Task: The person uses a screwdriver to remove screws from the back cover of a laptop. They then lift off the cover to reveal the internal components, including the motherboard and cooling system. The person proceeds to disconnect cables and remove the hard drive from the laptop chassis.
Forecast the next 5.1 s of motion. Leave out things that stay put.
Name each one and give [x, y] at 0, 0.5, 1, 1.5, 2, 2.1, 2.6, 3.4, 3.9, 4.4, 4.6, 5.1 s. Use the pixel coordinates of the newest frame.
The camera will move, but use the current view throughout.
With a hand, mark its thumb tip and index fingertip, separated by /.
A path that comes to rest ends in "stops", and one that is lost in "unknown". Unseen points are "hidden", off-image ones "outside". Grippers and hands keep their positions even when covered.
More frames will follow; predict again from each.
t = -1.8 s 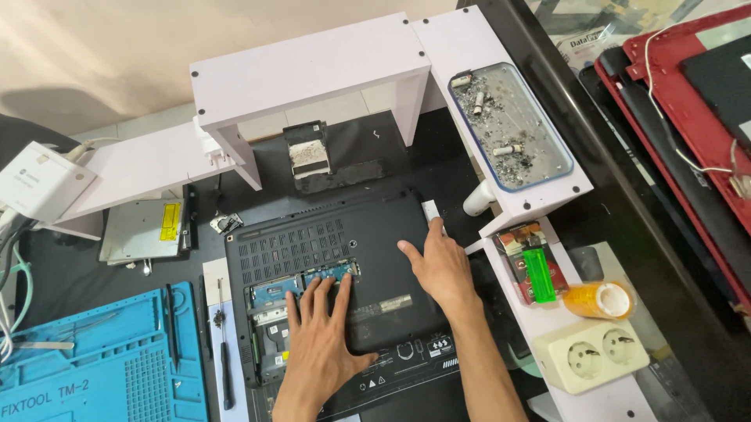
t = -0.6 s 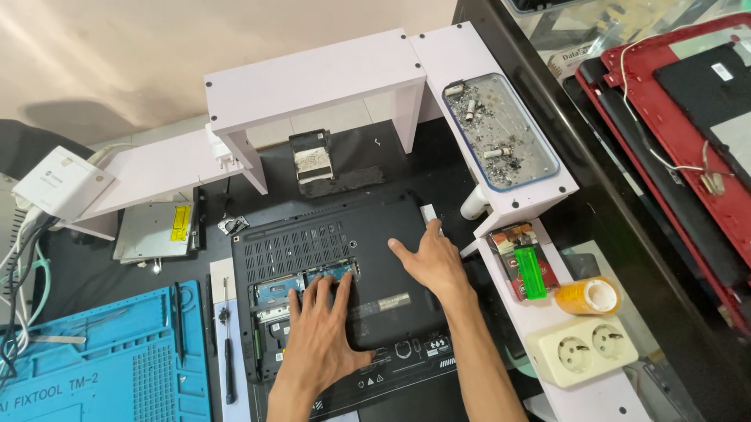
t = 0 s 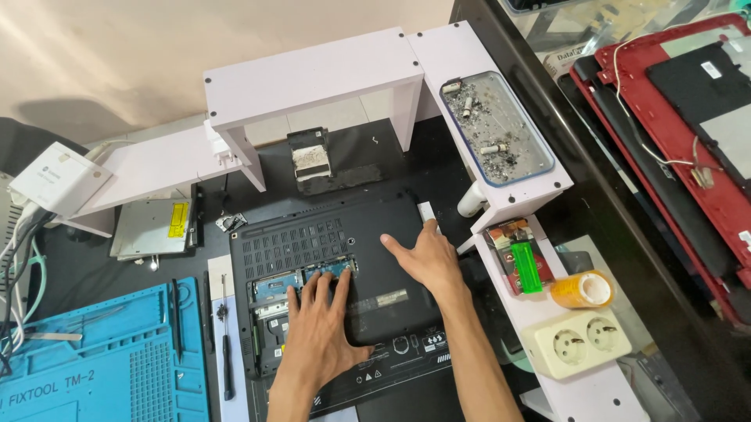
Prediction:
right hand: [385, 241]/[436, 223] [391, 229]/[436, 224] [394, 228]/[433, 228] [405, 220]/[428, 230] [393, 231]/[429, 227] [392, 232]/[427, 227] [393, 193]/[415, 223] [378, 206]/[420, 207] [378, 206]/[419, 209] [379, 208]/[413, 213] [379, 210]/[413, 221] [389, 205]/[406, 215]

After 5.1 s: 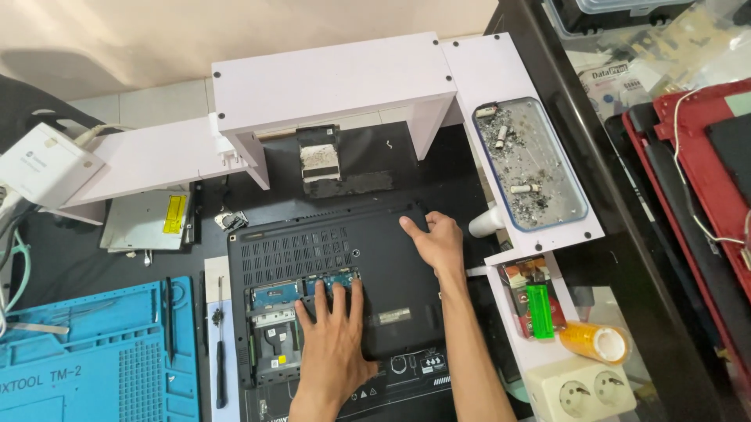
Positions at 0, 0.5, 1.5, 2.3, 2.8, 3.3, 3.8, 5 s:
black laptop bottom cover: [338, 290] [338, 287] [337, 277] [344, 282] [344, 285] [333, 286] [329, 295] [363, 269]
left hand: [370, 372]/[354, 280] [368, 373]/[354, 280] [377, 363]/[349, 273] [250, 291]/[227, 281] [248, 292]/[227, 284] [230, 296]/[205, 286] [203, 337]/[166, 323] [230, 339]/[237, 309]
right hand: [403, 221]/[419, 231] [402, 221]/[423, 235] [410, 215]/[416, 225] [422, 228]/[414, 221] [424, 235]/[415, 222] [426, 232]/[415, 218] [473, 253]/[463, 240] [510, 314]/[482, 228]

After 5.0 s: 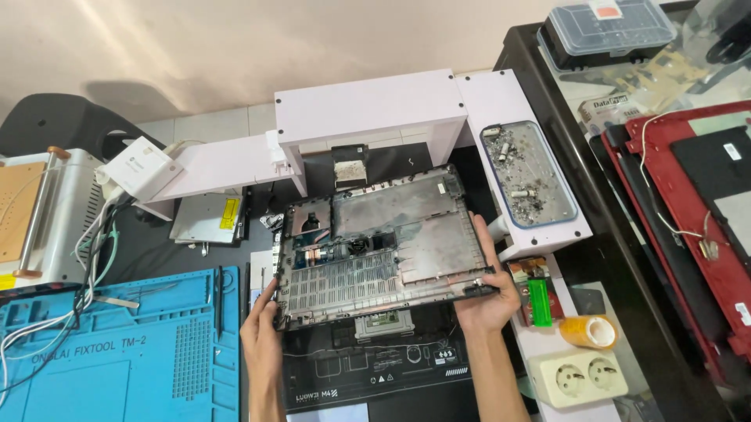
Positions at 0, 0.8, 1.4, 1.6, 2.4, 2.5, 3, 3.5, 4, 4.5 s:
black laptop bottom cover: [379, 249] [383, 226] [379, 239] [352, 254] [236, 310] [222, 317] [169, 354] [153, 375] [158, 370] [169, 349]
left hand: [269, 305]/[274, 283] [278, 282]/[282, 263] [275, 311]/[277, 291] [267, 347]/[258, 314] [159, 418]/[165, 406] outside outside outside outside [279, 346]/[262, 335]
right hand: [493, 278]/[475, 216] [480, 245]/[474, 186] [488, 251]/[468, 192] [465, 242]/[434, 200] [309, 243]/[298, 219] [286, 245]/[277, 222] [202, 253]/[199, 246] [172, 257]/[175, 271] [176, 261]/[186, 270] [344, 272]/[344, 253]

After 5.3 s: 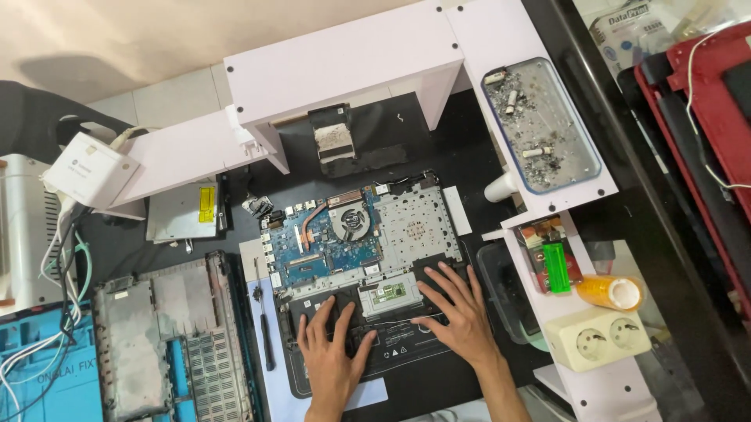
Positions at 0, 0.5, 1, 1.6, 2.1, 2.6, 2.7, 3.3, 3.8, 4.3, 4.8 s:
black screwdriver: [265, 328] [265, 328] [265, 328] [272, 326] [256, 315] [332, 299] [339, 300] hidden hidden hidden hidden
left hand: [372, 335]/[349, 306] [379, 332]/[351, 305] [376, 330]/[351, 305] [290, 321]/[279, 317] [267, 322]/[258, 322] [338, 304]/[331, 298] [346, 305]/[339, 300] [351, 301]/[359, 291] [357, 302]/[369, 289] [364, 300]/[377, 285] [366, 288]/[374, 279]
right hand: [414, 324]/[420, 286] [427, 322]/[432, 301] [426, 318]/[431, 299] [423, 318]/[427, 299] [413, 322]/[411, 303] stops

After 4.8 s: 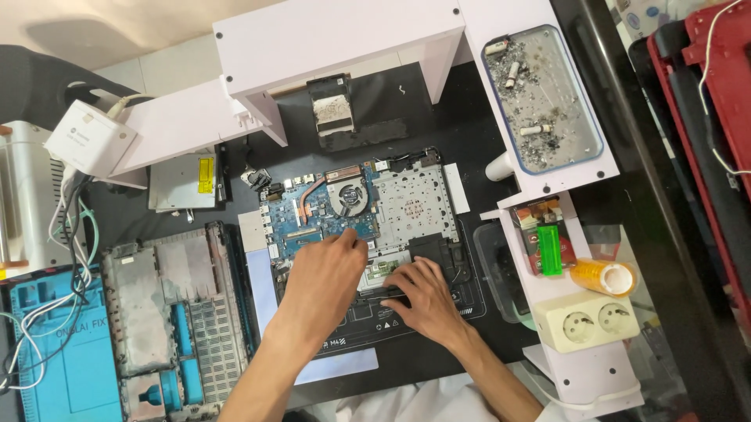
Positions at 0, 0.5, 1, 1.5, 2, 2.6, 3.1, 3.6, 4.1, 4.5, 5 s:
black screwdriver: hidden hidden hidden hidden hidden [342, 269] [328, 280] [338, 293] [319, 297] [245, 286] [254, 276]
left hand: [340, 268]/[349, 260] [347, 268]/[347, 267] [347, 272]/[357, 261] [346, 273]/[348, 269] [339, 277]/[348, 257] [325, 274]/[315, 268] [309, 285]/[297, 289] [320, 296]/[315, 296] [304, 305]/[304, 311] [251, 299]/[247, 300] [260, 284]/[255, 294]
right hand: [385, 304]/[387, 284] [367, 275]/[370, 258] [371, 274]/[375, 260] [370, 273]/[373, 257] [368, 272]/[372, 260] [367, 273]/[369, 258] [375, 273]/[373, 263] [379, 284]/[370, 273] [384, 287]/[378, 257] [403, 312]/[398, 266] [414, 302]/[409, 286]

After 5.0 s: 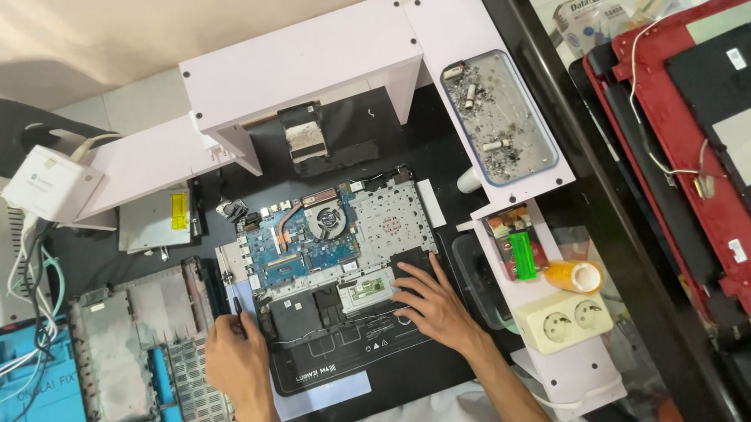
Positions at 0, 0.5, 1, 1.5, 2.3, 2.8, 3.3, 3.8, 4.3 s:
small black laptop speaker with wire: hidden hidden [441, 272] [446, 272] [400, 285] [352, 299] [361, 356] [338, 419] [248, 377]
left hand: [243, 314]/[239, 326] [339, 329]/[323, 314] [340, 331]/[336, 321] [340, 330]/[336, 319] [384, 301]/[367, 268] [355, 300]/[353, 288] [346, 352]/[353, 339] [322, 407]/[335, 403] [226, 368]/[242, 362]
right hand: [399, 316]/[393, 300] [400, 311]/[396, 301] [430, 276]/[441, 250] [432, 275]/[443, 248] [404, 293]/[409, 268] [393, 317]/[391, 311] [349, 334]/[347, 325] [317, 342]/[313, 334] [318, 326]/[314, 318]

